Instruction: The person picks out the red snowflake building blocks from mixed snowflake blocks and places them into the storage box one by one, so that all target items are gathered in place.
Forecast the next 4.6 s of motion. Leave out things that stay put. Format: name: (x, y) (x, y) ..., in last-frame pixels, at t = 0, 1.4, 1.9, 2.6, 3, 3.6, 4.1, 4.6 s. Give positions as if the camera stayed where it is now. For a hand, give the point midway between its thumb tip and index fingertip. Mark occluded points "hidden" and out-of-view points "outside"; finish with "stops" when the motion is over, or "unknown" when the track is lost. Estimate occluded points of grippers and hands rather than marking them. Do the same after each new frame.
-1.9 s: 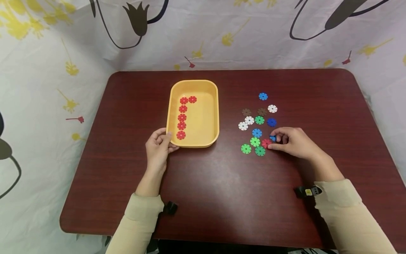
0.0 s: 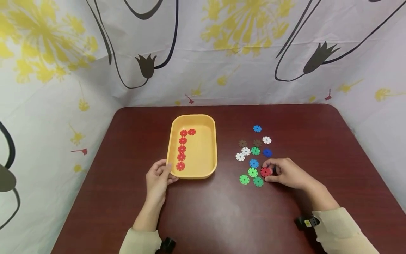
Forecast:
red snowflake block: (266, 172) (235, 138) (223, 135) (205, 131) (199, 130) (189, 130) (187, 129) (189, 135)
right hand: (267, 175) (237, 141) (224, 137) (206, 133) (200, 131) (191, 131) (189, 130) (191, 137)

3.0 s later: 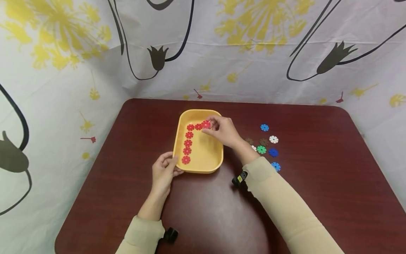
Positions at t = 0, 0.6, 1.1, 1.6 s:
red snowflake block: (206, 125) (197, 125) (194, 123) (196, 130)
right hand: (207, 126) (199, 126) (196, 125) (198, 132)

